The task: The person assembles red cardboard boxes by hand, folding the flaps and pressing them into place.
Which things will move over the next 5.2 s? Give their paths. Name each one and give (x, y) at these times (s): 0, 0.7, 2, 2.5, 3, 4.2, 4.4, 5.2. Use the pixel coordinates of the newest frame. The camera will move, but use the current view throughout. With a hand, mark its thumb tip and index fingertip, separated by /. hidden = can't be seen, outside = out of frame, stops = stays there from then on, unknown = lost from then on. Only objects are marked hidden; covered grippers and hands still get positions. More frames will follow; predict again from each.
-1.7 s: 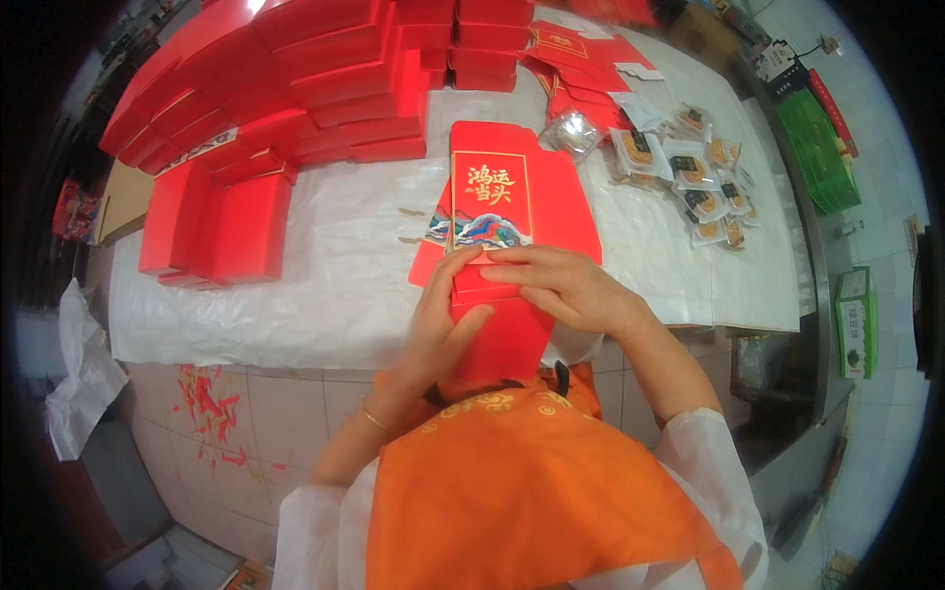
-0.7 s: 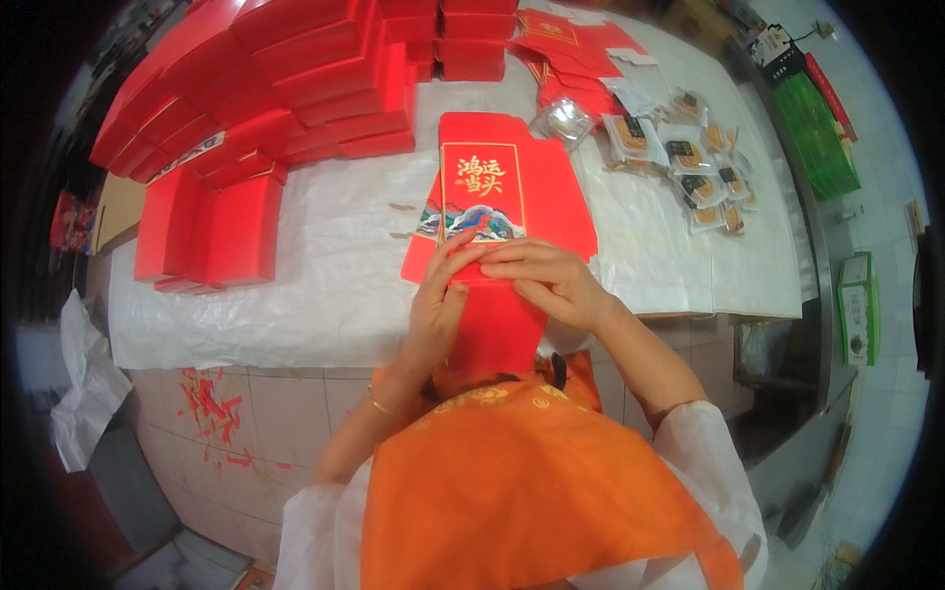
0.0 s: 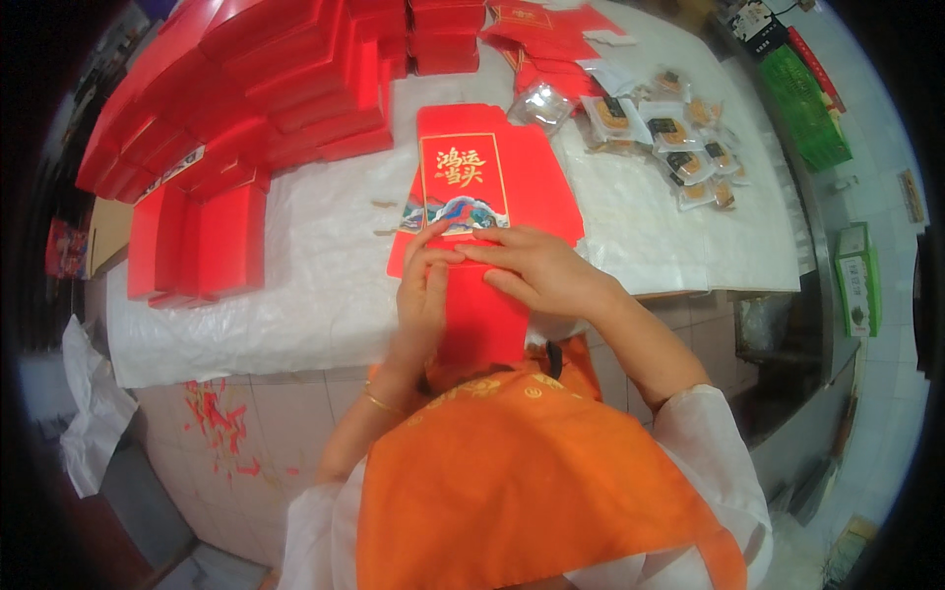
red cardboard gift box: (480, 307) (434, 214) (412, 226) (401, 261) (379, 243) (344, 254) (331, 262) (348, 257)
wrapped mooncake packet: (613, 117) (613, 117) (589, 117) (617, 162) (533, 158) hidden hidden hidden
left hand: (440, 263)/(458, 252) (419, 252)/(430, 240) (396, 259)/(386, 237) (393, 294)/(375, 265) (375, 286)/(328, 264) (316, 305)/(285, 245) (309, 302)/(277, 250) (303, 269)/(313, 249)
right hand: (494, 276)/(468, 253) (511, 241)/(529, 202) (584, 135)/(581, 94) (618, 175)/(618, 140) (550, 175)/(552, 138) (367, 245)/(364, 168) (353, 254)/(353, 166) (383, 234)/(356, 221)

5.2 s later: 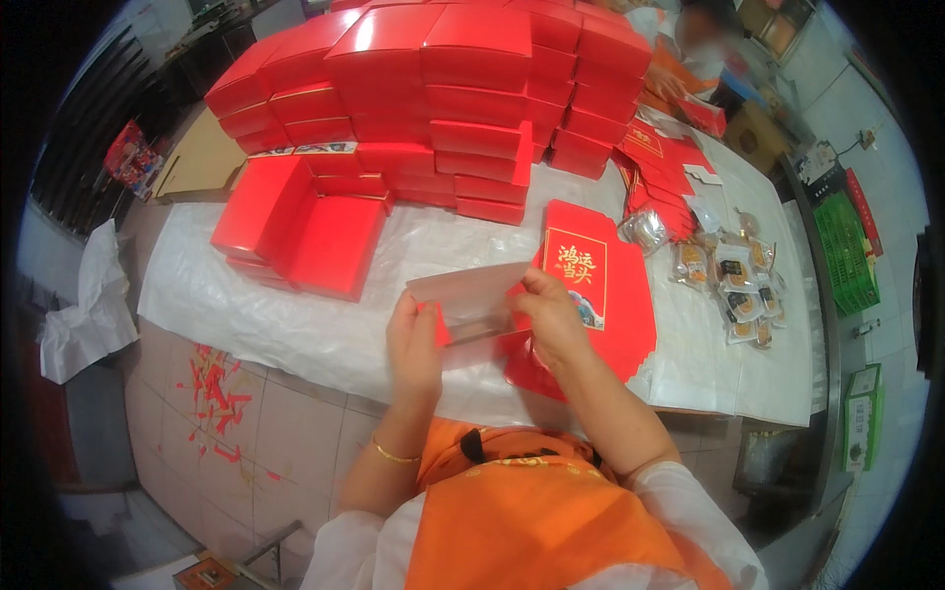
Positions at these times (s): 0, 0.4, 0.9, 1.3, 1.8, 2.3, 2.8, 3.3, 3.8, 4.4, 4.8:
red cardboard gift box: (472, 310) (483, 325) (481, 330) (483, 327) (481, 330) (478, 330) (468, 334) (475, 325) (478, 323) (472, 324) (470, 322)
left hand: (428, 305)/(442, 291) (441, 327)/(448, 310) (434, 339)/(441, 307) (444, 338)/(450, 317) (446, 340)/(430, 298) (452, 337)/(423, 288) (445, 335)/(417, 285) (449, 330)/(445, 286) (450, 317)/(454, 307) (484, 341)/(453, 289) (482, 335)/(455, 287)
right hand: (509, 301)/(488, 281) (508, 291)/(491, 293) (513, 312)/(500, 292) (510, 336)/(496, 304) (506, 292)/(511, 288) (467, 300)/(482, 284) (426, 320)/(438, 284) (487, 343)/(464, 296) (484, 331)/(467, 297) (503, 328)/(473, 302) (501, 327)/(470, 300)

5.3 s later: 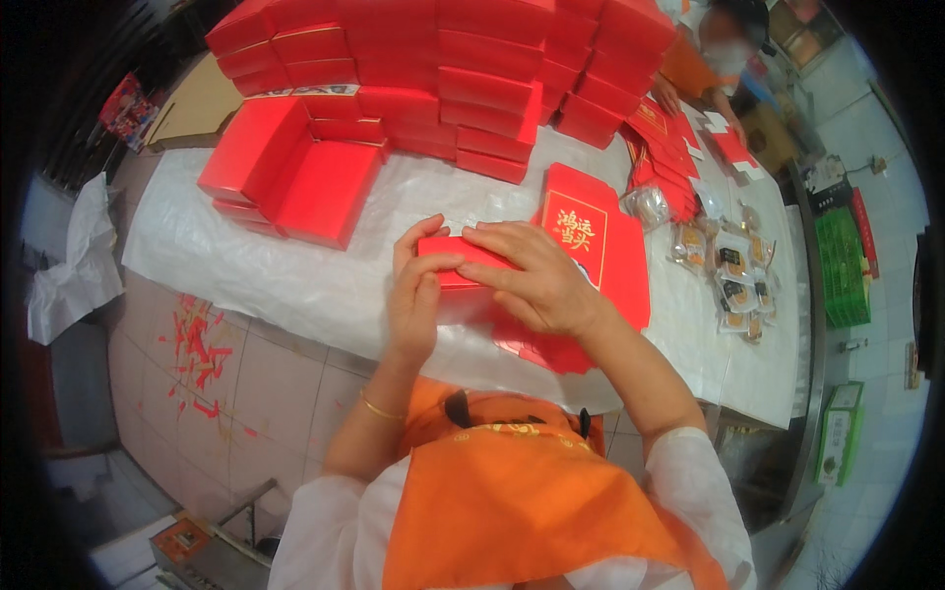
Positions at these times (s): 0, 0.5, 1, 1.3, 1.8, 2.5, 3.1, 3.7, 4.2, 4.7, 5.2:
red cardboard gift box: (461, 276) (475, 273) (480, 263) (357, 217) (327, 174) stops
red cardboard gift box with gold lettering: (591, 254) (591, 254) (591, 254) (591, 254) (591, 254) (587, 270) (577, 270) (584, 266) (602, 333) (633, 364) (600, 347)
left hand: (434, 275)/(459, 258) (438, 282)/(454, 272) (439, 307)/(412, 259) (327, 264)/(335, 253) (309, 253)/(317, 252) (471, 272)/(475, 263) (512, 266)/(511, 246) (501, 260)/(507, 239) (511, 297)/(530, 274) (552, 385)/(571, 301) (531, 424)/(535, 319)
right hand: (499, 292)/(464, 268) (504, 294)/(515, 232) (489, 293)/(507, 252) (427, 310)/(438, 237) (484, 361)/(479, 309) (580, 328)/(581, 318) (612, 300)/(614, 284) (624, 305)/(626, 285) (624, 353)/(638, 319) (624, 404)/(624, 376) (644, 391)/(688, 304)

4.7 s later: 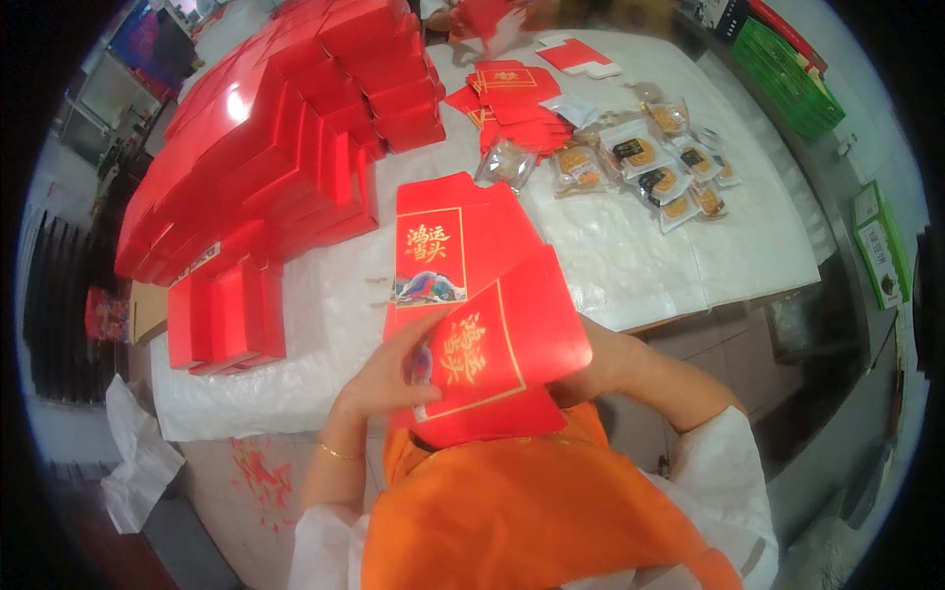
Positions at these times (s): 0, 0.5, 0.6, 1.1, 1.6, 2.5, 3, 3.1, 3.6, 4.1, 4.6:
red cardboard gift box with gold lettering: (487, 354) (434, 356) (423, 342) (422, 337) (412, 346) (412, 292) (435, 310) (425, 319) (425, 356) (424, 366) (426, 370)
left hand: (443, 399)/(442, 311) (420, 445)/(419, 344) (414, 428)/(422, 345) (437, 436)/(411, 336) (406, 344)/(378, 314) (428, 347)/(390, 314) (457, 379)/(422, 335) (452, 379)/(410, 332) (399, 351)/(398, 320) (374, 353)/(398, 340) (382, 349)/(397, 348)
right hand: (531, 386)/(497, 366) (506, 378)/(513, 261) (485, 370)/(496, 260) (470, 354)/(488, 254) (440, 347)/(452, 294) (459, 305)/(477, 266) (472, 300)/(483, 233) (464, 308)/(466, 245) (470, 331)/(460, 291) (476, 323)/(472, 324) (484, 312)/(467, 291)

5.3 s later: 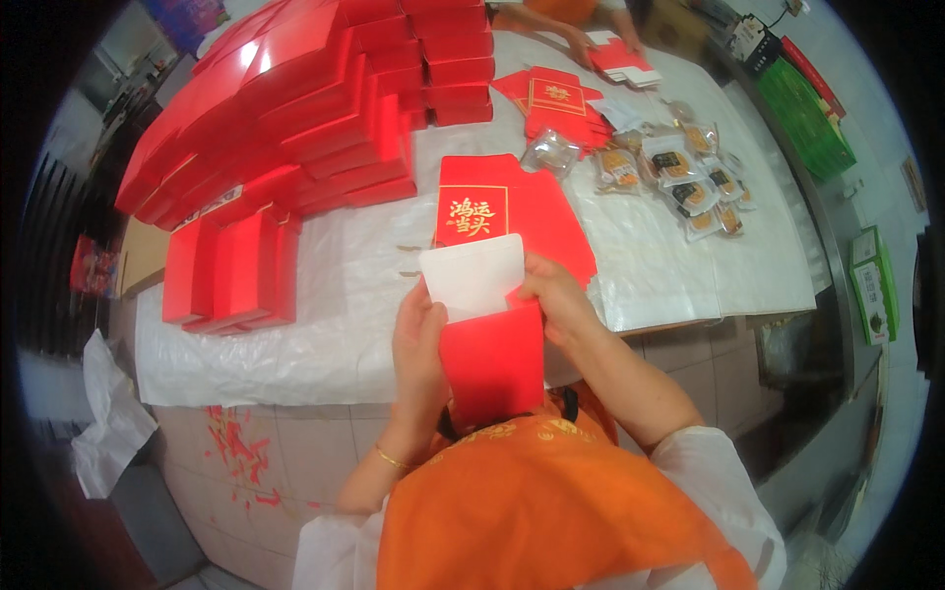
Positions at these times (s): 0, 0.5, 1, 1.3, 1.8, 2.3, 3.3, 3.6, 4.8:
red cardboard gift box with gold lettering: (487, 339) (487, 343) (486, 371) (493, 377) (504, 379) (502, 381) (498, 384) stops
left hand: (435, 305)/(435, 282) (446, 310)/(448, 288) (430, 319)/(445, 313) (434, 341)/(454, 333) (454, 365)/(447, 327) (455, 382)/(432, 333) (466, 379)/(483, 354) (473, 373)/(480, 348) (448, 356)/(486, 340)
right hand: (516, 292)/(492, 263) (501, 296)/(487, 289) (515, 321)/(477, 310) (531, 334)/(499, 322) (503, 334)/(509, 333) (451, 361)/(484, 337) (528, 383)/(495, 340) (527, 375)/(493, 336) (533, 349)/(504, 335)

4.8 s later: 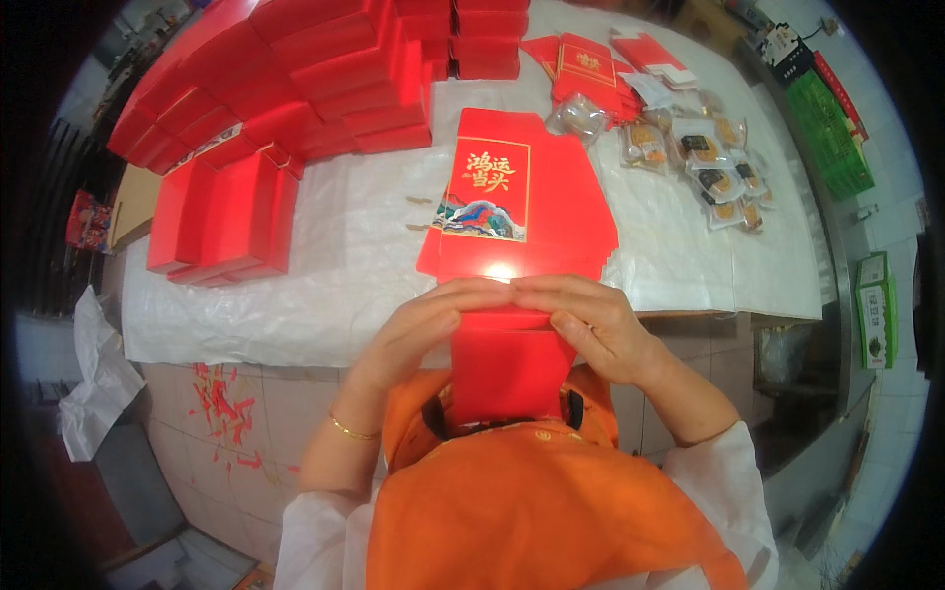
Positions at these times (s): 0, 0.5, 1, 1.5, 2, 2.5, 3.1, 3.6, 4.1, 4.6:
left hand: (460, 316)/(503, 304) (455, 315)/(488, 324) (471, 332)/(497, 311) (460, 326)/(473, 312) (444, 320)/(476, 297) (442, 313)/(481, 304) (440, 315)/(479, 308) (443, 316)/(480, 310) (441, 313)/(477, 310) (457, 317)/(484, 313)
right hand: (555, 319)/(523, 299) (556, 333)/(516, 307) (554, 327)/(523, 301) (560, 338)/(542, 291) (571, 313)/(541, 300) (564, 320)/(538, 307) (569, 320)/(570, 309) (570, 322)/(569, 315) (563, 321)/(563, 312) (557, 342)/(552, 320)

